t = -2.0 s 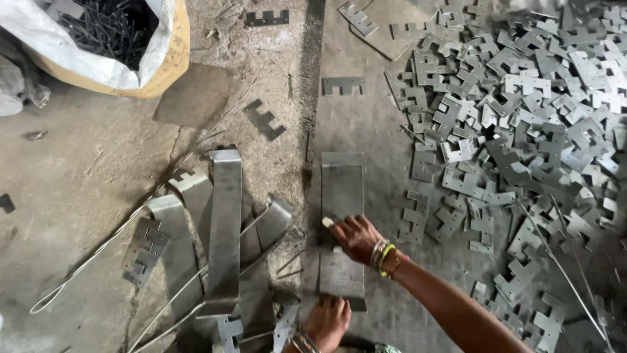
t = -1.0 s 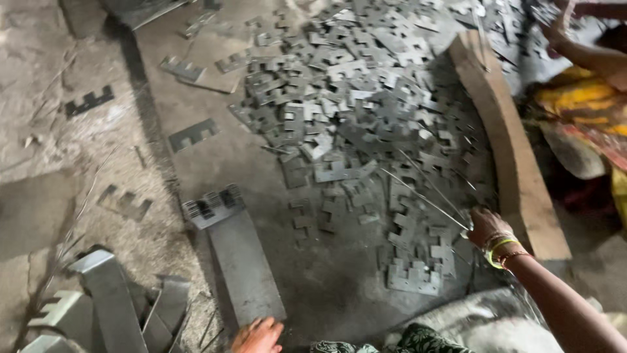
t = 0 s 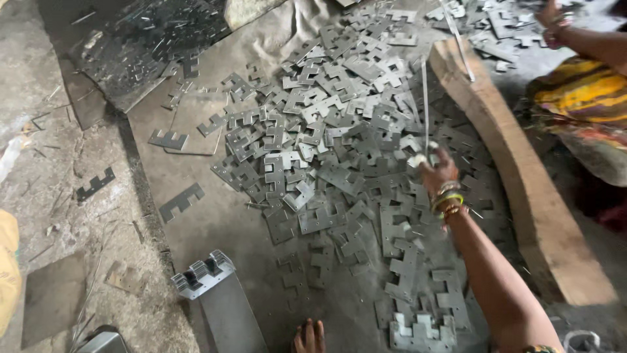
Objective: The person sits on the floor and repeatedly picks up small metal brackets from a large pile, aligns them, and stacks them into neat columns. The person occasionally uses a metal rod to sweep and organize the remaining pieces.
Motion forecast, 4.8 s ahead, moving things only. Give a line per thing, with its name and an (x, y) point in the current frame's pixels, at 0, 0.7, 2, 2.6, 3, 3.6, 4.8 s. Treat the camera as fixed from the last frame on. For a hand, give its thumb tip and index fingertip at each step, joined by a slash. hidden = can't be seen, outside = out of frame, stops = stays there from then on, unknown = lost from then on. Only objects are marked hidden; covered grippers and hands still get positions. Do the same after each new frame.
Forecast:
V-shaped hooked metal rod: (426, 113) (423, 152) (464, 261) (499, 279) (481, 276) (488, 234) (423, 224)
left hand: (321, 316)/(319, 308) (321, 337)/(319, 314) outside/(317, 305) outside/(316, 304) outside/(317, 303) outside/(315, 306) outside/(318, 301)
right hand: (418, 159)/(430, 145) (402, 202)/(417, 184) (473, 273)/(463, 267) (495, 352)/(509, 329) (482, 320)/(493, 295) (485, 291)/(498, 273) (439, 300)/(445, 270)

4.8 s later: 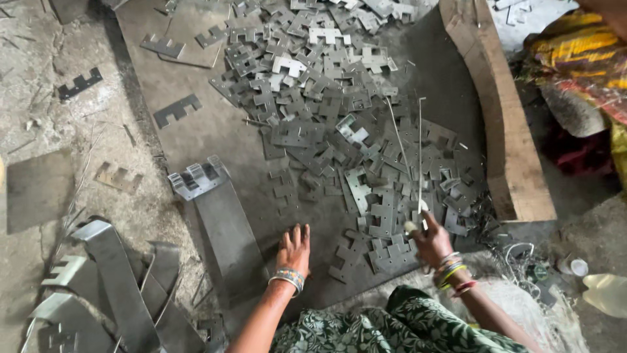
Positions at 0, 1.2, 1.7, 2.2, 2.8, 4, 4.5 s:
V-shaped hooked metal rod: (412, 157) (470, 132) stops
stack of E-shaped metal brackets: hidden hidden (335, 249) (309, 237) (316, 230) (364, 244) (354, 243)
left hand: (306, 271)/(305, 224) (350, 275)/(332, 249) (330, 258)/(323, 253) (301, 245)/(294, 237) (325, 237)/(313, 232) (347, 221)/(352, 224) (343, 229)/(361, 233)
right hand: (414, 228)/(423, 205) (428, 197)/(432, 177) (457, 210)/(463, 202) (456, 205)/(447, 180) (447, 191)/(435, 180) (432, 225)/(428, 211) (418, 220)/(428, 210)

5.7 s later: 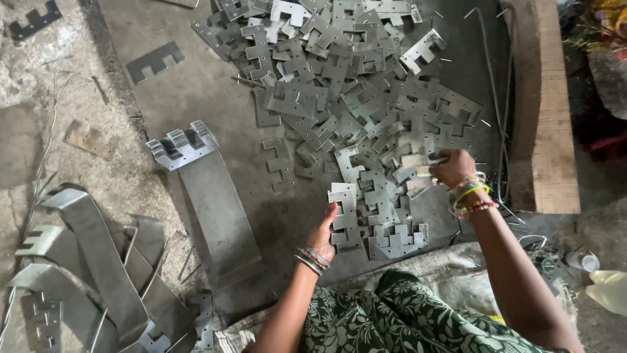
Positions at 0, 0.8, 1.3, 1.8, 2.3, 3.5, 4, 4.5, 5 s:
stack of E-shaped metal brackets: (344, 216) (346, 229) (346, 217) (345, 213) (330, 232) (326, 225) (331, 230) (334, 231) (344, 234)
left hand: (333, 207)/(340, 201) (324, 211)/(327, 205) (334, 207)/(338, 204) (340, 207)/(339, 210) (305, 207)/(338, 213) (303, 210)/(334, 213) (300, 212)/(341, 214) (316, 211)/(343, 216) (322, 211)/(349, 216)
right hand: (431, 167)/(433, 156) (421, 145)/(432, 133) (414, 152)/(416, 142) (372, 220)/(368, 205) (374, 214)/(366, 200) (388, 195)/(393, 185) (408, 243)/(396, 222) (393, 238)/(377, 230) (390, 177)/(403, 159)

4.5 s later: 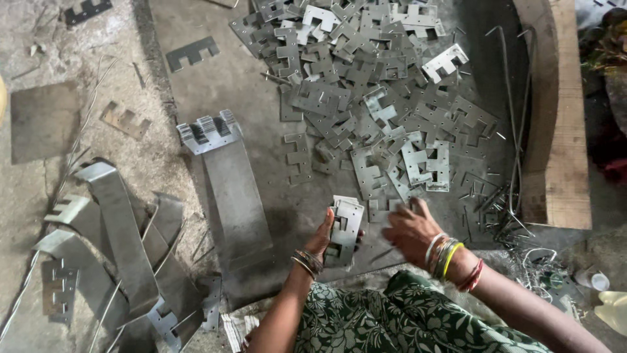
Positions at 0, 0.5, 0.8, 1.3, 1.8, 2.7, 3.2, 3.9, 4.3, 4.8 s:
stack of E-shaped metal brackets: (344, 231) (353, 237) (353, 231) (353, 231) (352, 233) (348, 238) (336, 240) (326, 233) (330, 230) (324, 233)
left hand: (328, 210)/(353, 219) (334, 211)/(359, 219) (339, 209)/(364, 218) (337, 207)/(366, 218) (340, 220)/(362, 221) (334, 217)/(355, 224) (322, 224)/(331, 223) (301, 216)/(339, 226) (319, 224)/(337, 216) (305, 220)/(330, 219)
right hand: (402, 243)/(387, 234) (403, 185)/(417, 168) (416, 202)/(418, 184) (444, 194)/(448, 170) (436, 204)/(441, 181) (407, 206)/(403, 202) (390, 185)/(373, 166) (395, 190)/(399, 173) (397, 208)/(392, 191) (383, 201)/(387, 196)

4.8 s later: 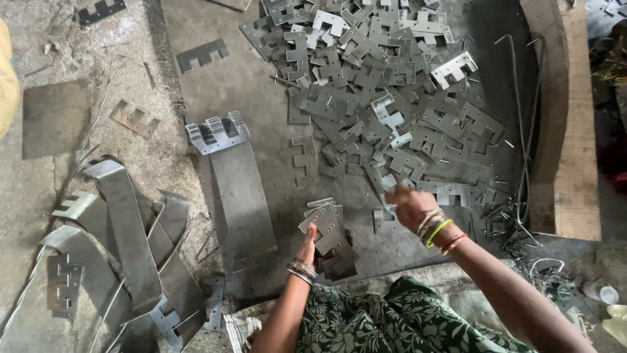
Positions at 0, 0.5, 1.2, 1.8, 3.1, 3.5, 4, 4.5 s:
stack of E-shaped metal brackets: (328, 237) (341, 239) (340, 238) (340, 238) (350, 238) (346, 241) (343, 239) (328, 233)
left hand: (309, 224)/(334, 224) (322, 220)/(355, 224) (321, 220)/(351, 222) (324, 224)/(353, 229) (336, 220)/(356, 223) (336, 228)/(348, 221) (333, 226)/(348, 222) (315, 226)/(337, 217)
right hand: (389, 207)/(392, 202) (402, 226)/(397, 211) (403, 230)/(397, 213) (449, 199)/(445, 174) (411, 197)/(414, 177) (410, 198)/(418, 173) (389, 202)/(404, 187) (402, 183)/(404, 176)

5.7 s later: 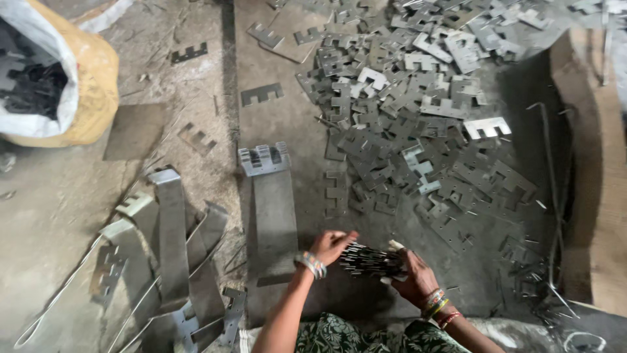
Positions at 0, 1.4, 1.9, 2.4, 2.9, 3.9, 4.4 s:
stack of E-shaped metal brackets: (372, 262) (400, 276) (408, 269) (380, 255) (277, 201) hidden hidden
left hand: (358, 236)/(354, 242) (402, 290)/(390, 250) (388, 282)/(393, 257) (386, 258)/(379, 249) (273, 219)/(268, 189) (408, 263)/(406, 230) (412, 247)/(406, 220)
right hand: (385, 282)/(393, 245) (406, 289)/(417, 254) (423, 303)/(441, 270) (457, 297)/(481, 276) (459, 287)/(479, 278) unknown

